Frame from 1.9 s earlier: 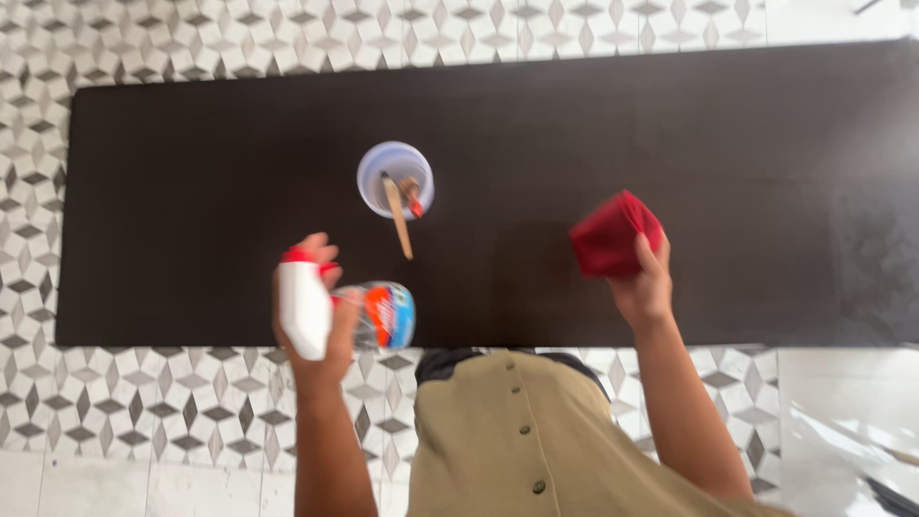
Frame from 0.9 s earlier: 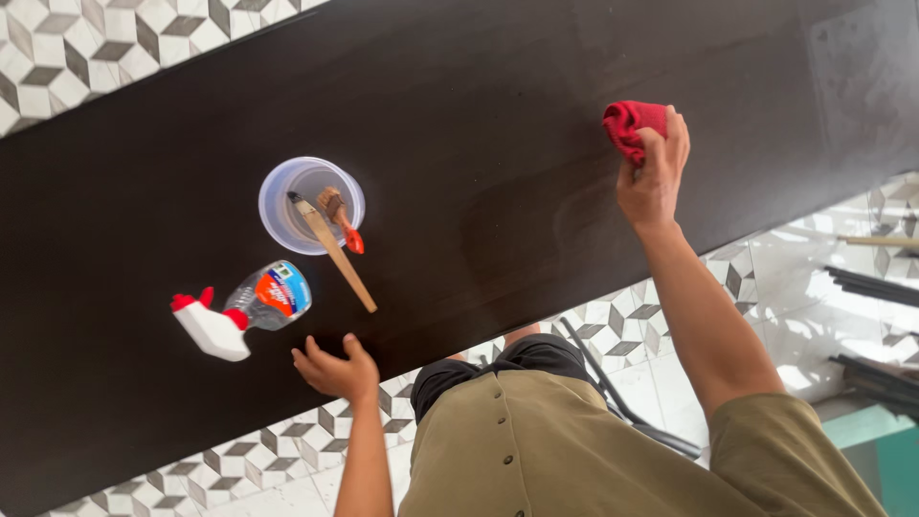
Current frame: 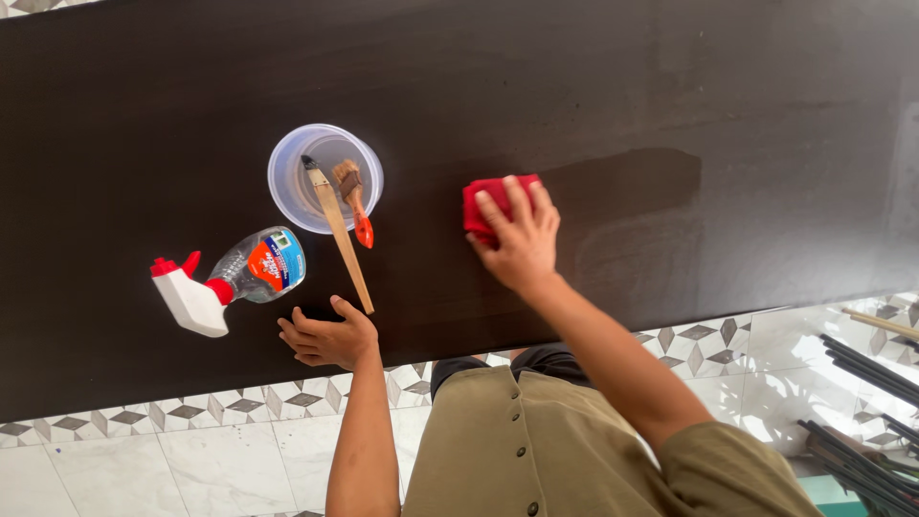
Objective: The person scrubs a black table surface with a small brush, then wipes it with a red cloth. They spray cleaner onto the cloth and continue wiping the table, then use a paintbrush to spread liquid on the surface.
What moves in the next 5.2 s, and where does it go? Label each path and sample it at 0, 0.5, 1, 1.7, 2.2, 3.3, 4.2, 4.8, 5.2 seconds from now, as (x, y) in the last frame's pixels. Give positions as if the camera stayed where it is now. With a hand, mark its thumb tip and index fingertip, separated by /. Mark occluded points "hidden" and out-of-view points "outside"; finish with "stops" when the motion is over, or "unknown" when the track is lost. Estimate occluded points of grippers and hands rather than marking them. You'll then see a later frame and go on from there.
folded red cloth: (501, 205) (468, 128) (596, 84) (662, 157) (539, 164) (486, 81) (660, 158) (653, 164) (639, 163)
left hand: (333, 298)/(293, 310) (333, 301)/(292, 313) (330, 304)/(294, 315) (331, 300)/(295, 313) (331, 302)/(294, 312) (333, 301)/(290, 310) (346, 277)/(301, 287) (349, 277)/(304, 288) (341, 283)/(295, 296)
right hand: (473, 236)/(480, 197) (444, 156)/(447, 112) (562, 111)/(581, 68) (615, 175)/(644, 139) (513, 193)/(524, 154) (464, 114)/(466, 62) (619, 176)/(649, 139) (612, 181)/(647, 142) (601, 191)/(650, 128)

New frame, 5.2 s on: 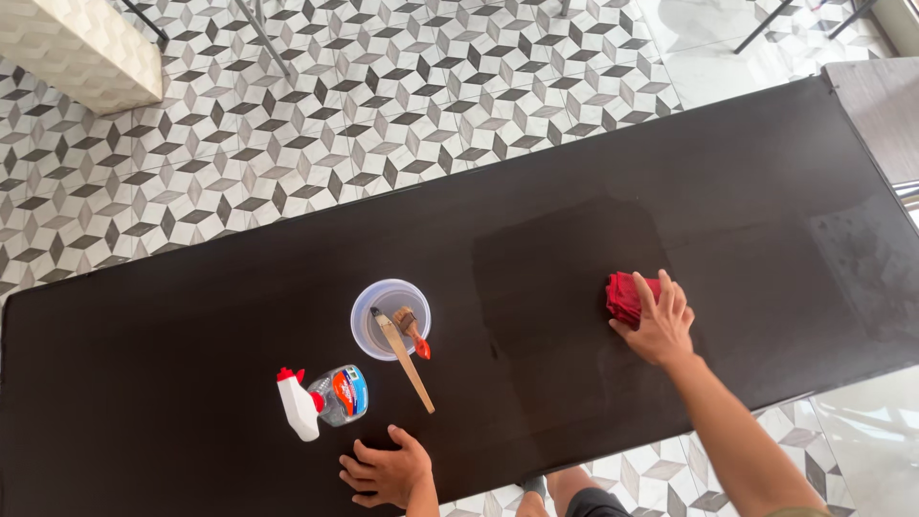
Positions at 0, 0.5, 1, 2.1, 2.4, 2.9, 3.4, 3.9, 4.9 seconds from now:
folded red cloth: (636, 299) (619, 300) (523, 276) (655, 249) (647, 290) (527, 319) (500, 249) (587, 233) (676, 265)
left hand: (395, 427)/(353, 444) (395, 428)/(355, 443) (401, 428)/(359, 440) (387, 433)/(348, 445) (392, 421)/(353, 433) (396, 417)/(356, 429) (393, 425)/(351, 435) (395, 429)/(353, 439) (405, 415)/(366, 428)
right hand: (612, 323)/(637, 273) (585, 332)/(605, 289) (499, 302)/(500, 267) (625, 269)/(638, 236) (611, 310)/(627, 276) (497, 341)/(501, 305) (471, 263)/(479, 231) (556, 241)/(572, 220) (644, 277)/(663, 256)

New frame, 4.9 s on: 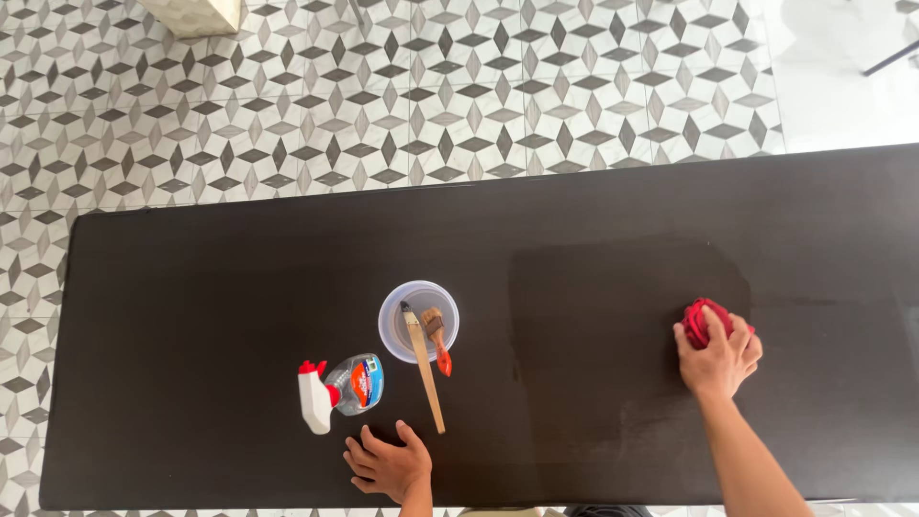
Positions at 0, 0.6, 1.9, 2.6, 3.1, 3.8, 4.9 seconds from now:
folded red cloth: (715, 325) (657, 341) (583, 411) (539, 316) (525, 272) (628, 218) (639, 417)
left hand: (401, 425)/(361, 431) (400, 419)/(360, 425) (581, 414)/(562, 394) (567, 321)/(538, 291) (553, 277)/(527, 249) (659, 230)/(636, 200) (628, 410)/(618, 385)
right hand: (675, 330)/(702, 312) (616, 367)/(651, 323) (749, 340)/(729, 336) (769, 309)/(785, 276) (777, 329)/(795, 295) (771, 317)/(791, 285) (776, 323)/(776, 293)

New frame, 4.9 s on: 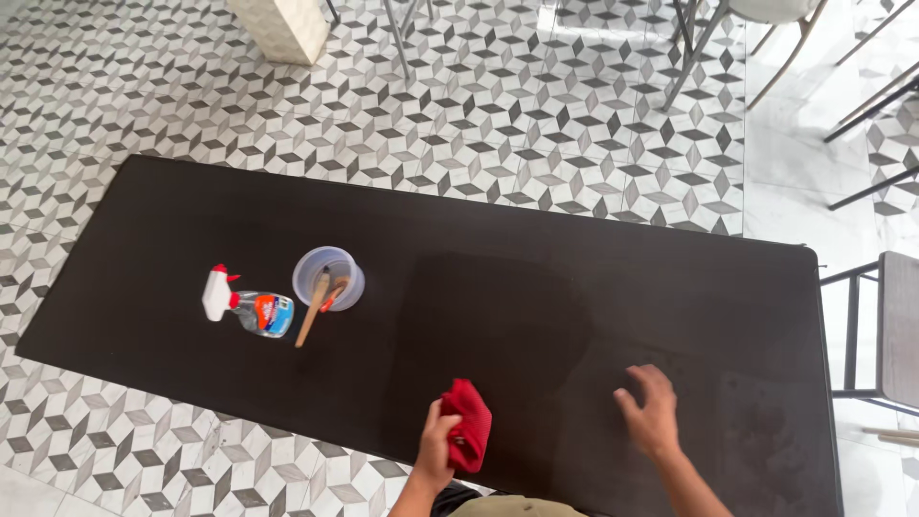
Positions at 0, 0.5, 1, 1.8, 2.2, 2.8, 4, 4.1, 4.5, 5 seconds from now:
folded red cloth: (465, 425) (446, 465) (467, 415) (545, 359) (565, 397) (586, 338) (550, 407) (554, 407) (559, 399) (570, 369)
left hand: (456, 414)/(461, 395) (410, 448)/(433, 443) (370, 429)/(379, 417) (373, 413)/(368, 388) (377, 409)/(373, 383) (386, 415)/(381, 395) (389, 416)/(386, 389) (389, 416)/(386, 389) (383, 422)/(381, 395) (379, 419)/(375, 393)
right hand: (619, 391)/(630, 366) (454, 459)/(455, 437) (470, 431)/(493, 407) (523, 383)/(543, 344) (532, 408)/(563, 377) (554, 343)/(588, 315) (513, 420)/(546, 386) (516, 421)/(544, 387) (523, 413)/(552, 381) (536, 388)/(563, 352)

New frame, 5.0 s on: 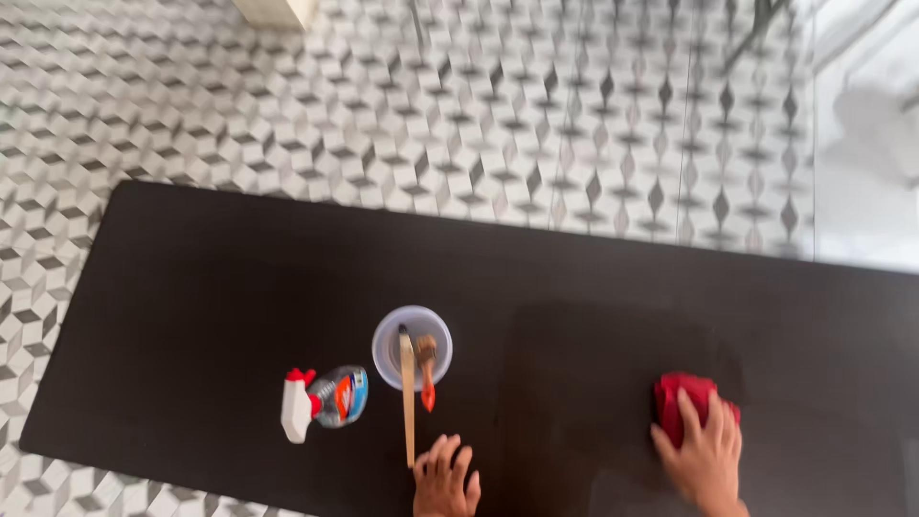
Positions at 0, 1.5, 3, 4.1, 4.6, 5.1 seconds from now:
folded red cloth: (694, 409) (536, 340) (599, 335) (624, 466) (620, 464) outside
left hand: (474, 475)/(466, 447) (469, 506)/(462, 477) (466, 505)/(461, 477) (471, 496)/(461, 465) (473, 511)/(467, 476) outside/(411, 507)
right hand: (653, 430)/(683, 391) (498, 363)/(527, 318) (567, 362)/(594, 319) (596, 499)/(609, 448) (599, 487)/(611, 448) outside/(419, 501)

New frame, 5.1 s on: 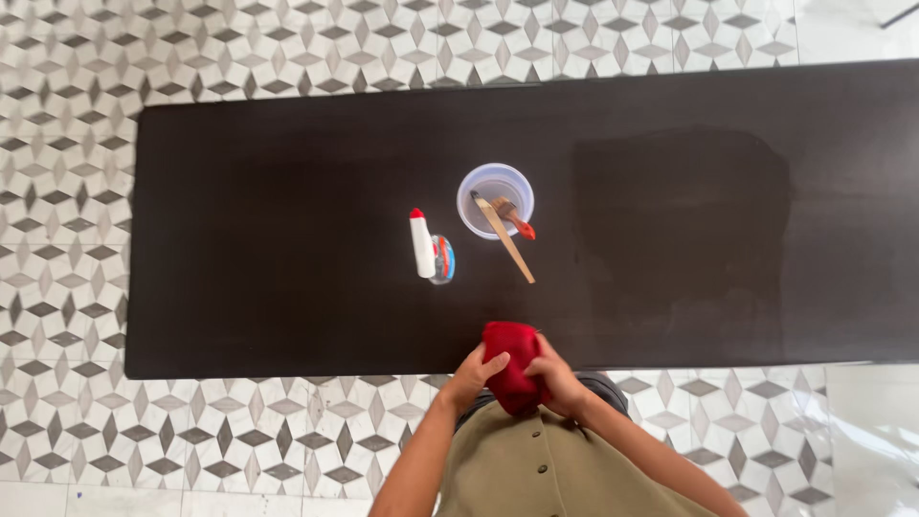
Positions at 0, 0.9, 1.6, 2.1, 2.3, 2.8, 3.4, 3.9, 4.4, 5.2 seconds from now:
folded red cloth: (513, 366) (478, 318) (478, 326) stops
long wooden-handled paintbrush: (504, 237) (509, 240) (511, 255) (521, 254) (521, 264) (524, 279) (511, 281) (521, 274) (525, 284) (523, 299)
left hand: (506, 354)/(512, 343) (464, 320)/(451, 303) (441, 323)/(435, 314) (441, 329)/(438, 321) (439, 331)/(435, 323) (439, 335)/(434, 326) (438, 339)/(433, 330) (437, 340)/(432, 329) (459, 351)/(441, 333) (468, 356)/(452, 336)
right hand: (532, 369)/(519, 335) (516, 275)/(515, 259) (522, 286)/(520, 276) (524, 291)/(518, 281) (522, 295)/(517, 285) (524, 304)/(521, 292) (517, 308)/(512, 298) (524, 313)/(520, 305) (528, 314)/(522, 304) (529, 321)/(520, 307)

